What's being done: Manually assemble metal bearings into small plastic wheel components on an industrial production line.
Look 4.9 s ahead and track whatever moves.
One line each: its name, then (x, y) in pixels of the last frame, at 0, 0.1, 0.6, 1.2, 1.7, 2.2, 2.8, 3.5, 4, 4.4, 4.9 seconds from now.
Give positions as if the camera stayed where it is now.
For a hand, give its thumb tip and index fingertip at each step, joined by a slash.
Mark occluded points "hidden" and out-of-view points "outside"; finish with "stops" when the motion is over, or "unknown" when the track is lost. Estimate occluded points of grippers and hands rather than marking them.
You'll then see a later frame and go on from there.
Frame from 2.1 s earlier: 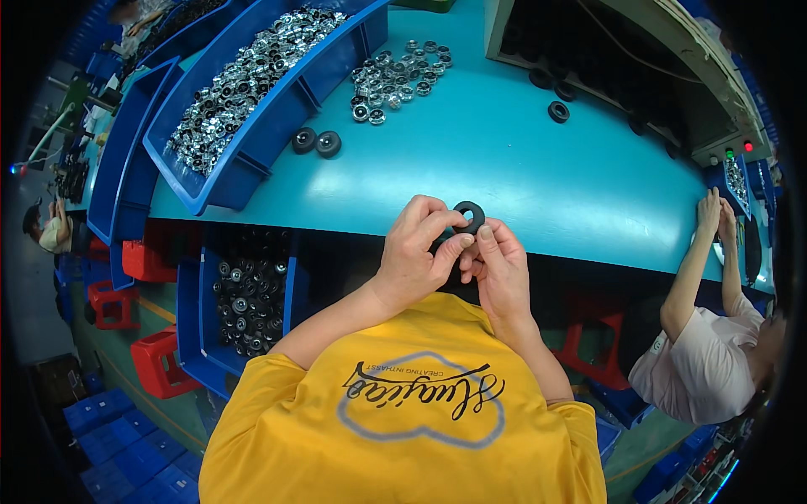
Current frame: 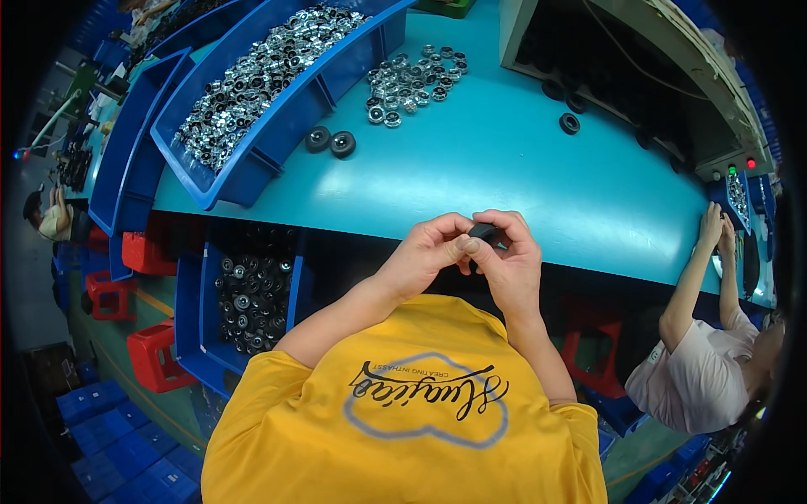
black rubber tire: (483, 233) (479, 234) (423, 194) (435, 197) (474, 207) (478, 210) (491, 218) (485, 217) (489, 216) (489, 214) (483, 210)
chrome metal bearing hub: (410, 106) (410, 106) (410, 106) (450, 130) (496, 216) (515, 235) (518, 238) (510, 238) (516, 242) (518, 238) (517, 230)
left hand: (470, 238)/(477, 243) (470, 240)/(476, 246) (408, 198)/(424, 198) (412, 195)/(433, 195) (459, 207)/(474, 205) (473, 223)/(474, 222) (479, 225)/(482, 227) (476, 224)/(479, 227) (475, 218)/(478, 219) (480, 225)/(481, 223) (468, 210)/(475, 213)
right hand: (472, 239)/(479, 218) (472, 235)/(472, 223) (443, 137)/(445, 124) (451, 144)/(459, 136) (498, 217)/(497, 201) (484, 227)/(481, 218) (485, 229)/(491, 231) (480, 235)/(485, 234) (481, 234)/(490, 228) (487, 229)/(491, 226) (480, 228)/(490, 224)

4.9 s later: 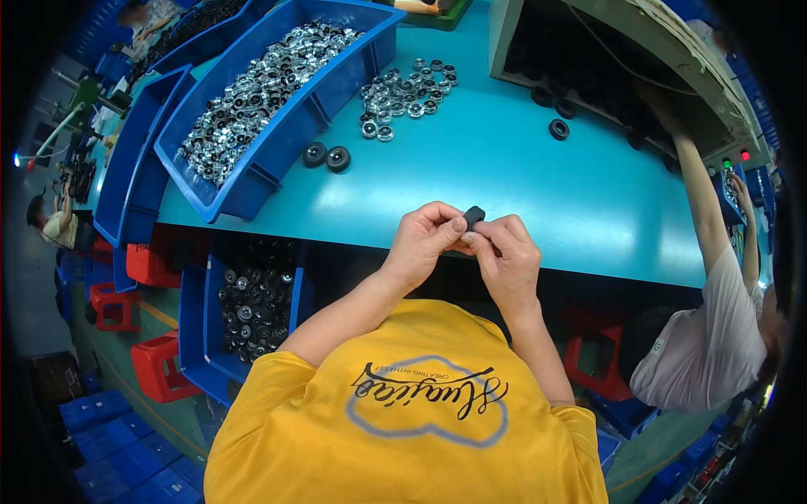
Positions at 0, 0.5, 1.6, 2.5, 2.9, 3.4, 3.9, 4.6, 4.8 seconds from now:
black rubber tire: (473, 218) (460, 210) (462, 217) (456, 230) (454, 231) (447, 228) (445, 225) (457, 235) (460, 237)
chrome metal bearing hub: (505, 236) (504, 228) (466, 223) (454, 232) (451, 231) (448, 229) (445, 226) (459, 235) (463, 237)
left hand: (458, 218)/(465, 221) (453, 210)/(463, 213) (468, 223)/(474, 207) (466, 235)/(473, 218) (455, 225)/(470, 214) (458, 238)/(467, 214) (454, 240)/(464, 204) (466, 255)/(469, 217) (469, 258)/(472, 221)
right hand: (470, 235)/(479, 231) (498, 225)/(498, 199) (467, 238)/(480, 210) (481, 227)/(478, 208) (487, 224)/(484, 208) (489, 224)/(483, 211) (473, 223)/(471, 205) (468, 233)/(474, 224) (471, 235)/(475, 229)

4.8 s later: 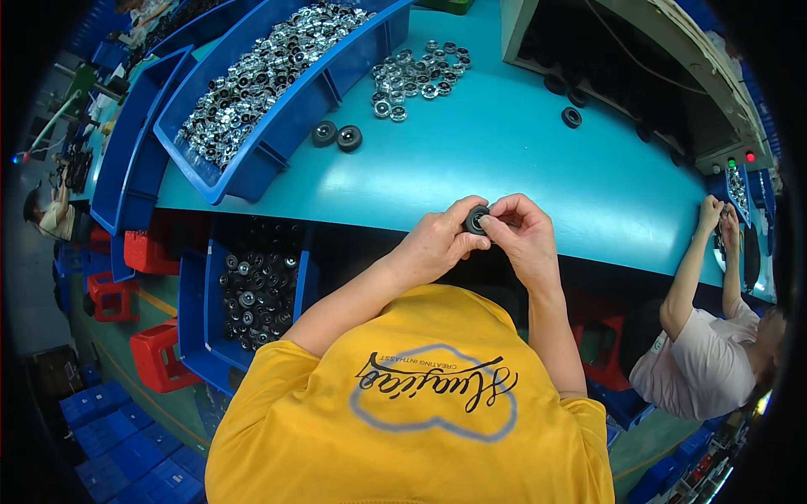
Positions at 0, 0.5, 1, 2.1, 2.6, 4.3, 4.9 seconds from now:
black rubber tire: (478, 220) (465, 219) (468, 216) (300, 167) stops
chrome metal bearing hub: (480, 220) (467, 219) (468, 216) (300, 166) stops
black rubber tire: (571, 117) (571, 117) (571, 117) (571, 118) (460, 149) (455, 178) (452, 177)
chrome metal bearing hub: (398, 113) (398, 113) (398, 113) (398, 113) (398, 113) (478, 181) (472, 182)
left hand: (484, 243)/(487, 205) (472, 241)/(476, 200) (473, 240)/(473, 198) (316, 174)/(294, 158) (451, 167)/(452, 161) (424, 157)/(453, 174) (424, 160)/(454, 172)
right hand: (486, 219)/(491, 213) (482, 219)/(482, 206) (486, 223)/(485, 206) (567, 127)/(575, 111) (474, 163)/(476, 150) (474, 193)/(479, 170) (467, 194)/(474, 171)

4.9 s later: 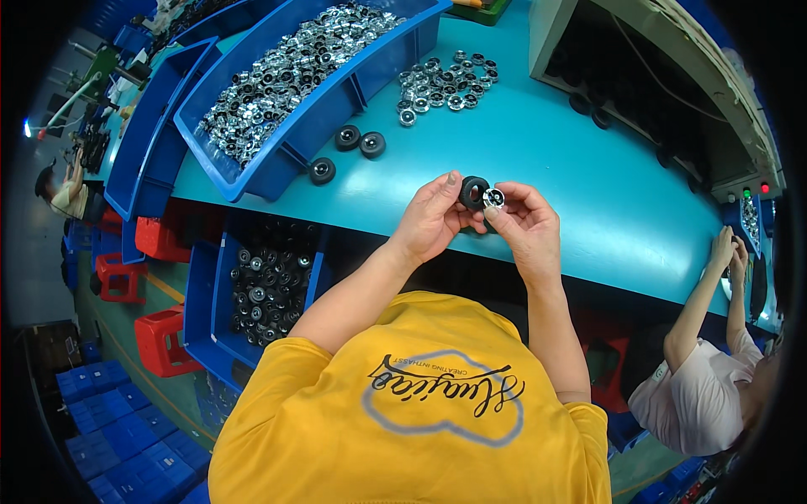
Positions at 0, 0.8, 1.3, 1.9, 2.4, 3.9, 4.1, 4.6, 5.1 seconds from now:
black rubber tire: (474, 193) (480, 200) (476, 202) (474, 199) (473, 198) (489, 197) (486, 194) (499, 208) (489, 210)
chrome metal bearing hub: (494, 199) (512, 205) (512, 209) (511, 209) (510, 210) (502, 209) (503, 223) (521, 223) (513, 219)
left hand: (447, 173)/(477, 187) (490, 207)/(474, 183) (492, 213)/(476, 187) (489, 212)/(471, 182) (486, 211)/(474, 183) (480, 215)/(486, 192) (478, 210)/(480, 197) (488, 224)/(489, 214) (484, 221)/(483, 221)
right hand: (488, 211)/(497, 188) (504, 217)/(513, 196) (504, 220)/(513, 199) (503, 220)/(511, 200) (502, 221)/(510, 200) (507, 208)/(501, 198) (497, 209)/(490, 205) (491, 221)/(499, 227) (493, 217)/(494, 220)

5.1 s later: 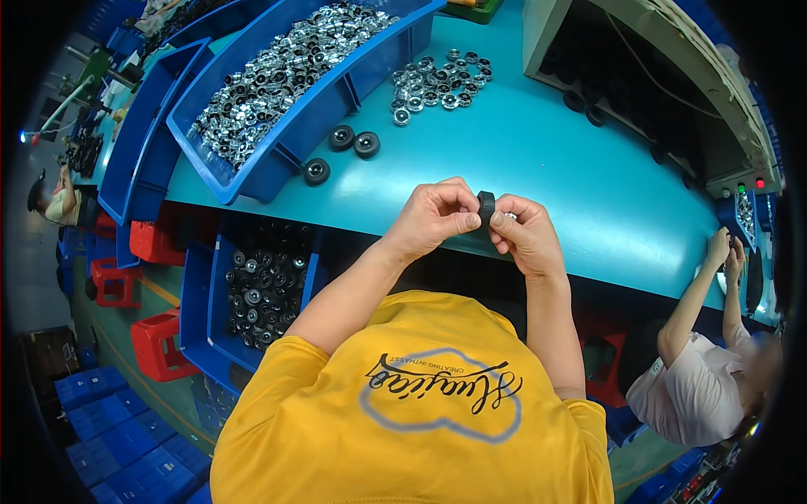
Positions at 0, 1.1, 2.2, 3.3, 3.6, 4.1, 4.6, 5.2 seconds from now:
black rubber tire: (485, 209) (468, 196) (475, 199) (457, 196) (462, 196) (464, 205) (462, 201) (500, 218)
chrome metal bearing hub: (509, 218) (493, 208) (485, 206) (457, 198) (460, 197) (462, 203) hidden hidden
left hand: (480, 220)/(479, 220) (456, 196)/(469, 199) (462, 197)/(480, 184) (467, 201)/(472, 188) (470, 196)/(479, 189) (466, 192)/(475, 193) (469, 205)/(477, 193) (504, 237)/(518, 197)
right hand: (489, 216)/(490, 219) (484, 219)/(497, 196) (482, 216)/(493, 201) (467, 224)/(476, 196) (477, 210)/(479, 192) (469, 217)/(482, 194) (478, 215)/(490, 187) (506, 216)/(508, 199)

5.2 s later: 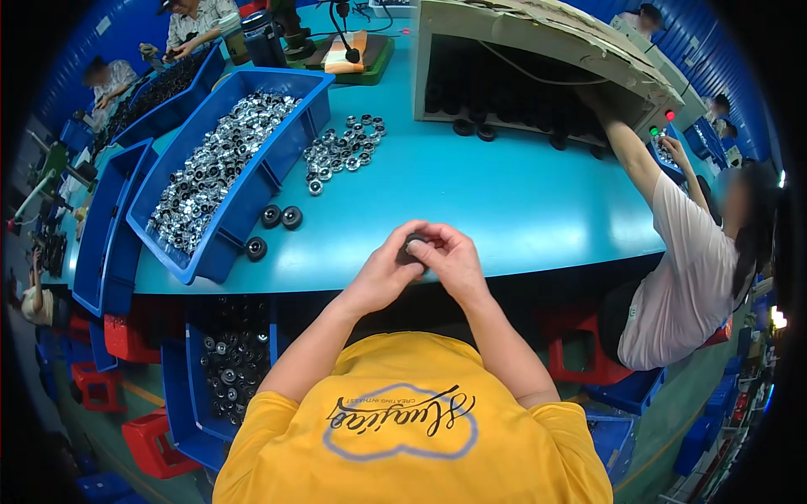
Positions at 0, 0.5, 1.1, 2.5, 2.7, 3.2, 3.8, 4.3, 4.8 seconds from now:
black rubber tire: (411, 248) (441, 231) (442, 221) (438, 217) stops
left hand: (419, 263)/(421, 225) (447, 245)/(451, 204) (450, 237)/(454, 199) (445, 235)/(446, 203) (443, 233)/(446, 201) (442, 229)/(444, 200) (436, 217)/(437, 208) (440, 222)/(440, 203) (445, 232)/(443, 197)
right hand: (414, 245)/(415, 230) (446, 225)/(443, 218) (443, 219)/(445, 209) (446, 216)/(445, 205) (455, 213)/(447, 205) (450, 215)/(446, 204) (443, 227)/(444, 209) (443, 224)/(445, 204) (446, 220)/(445, 203)

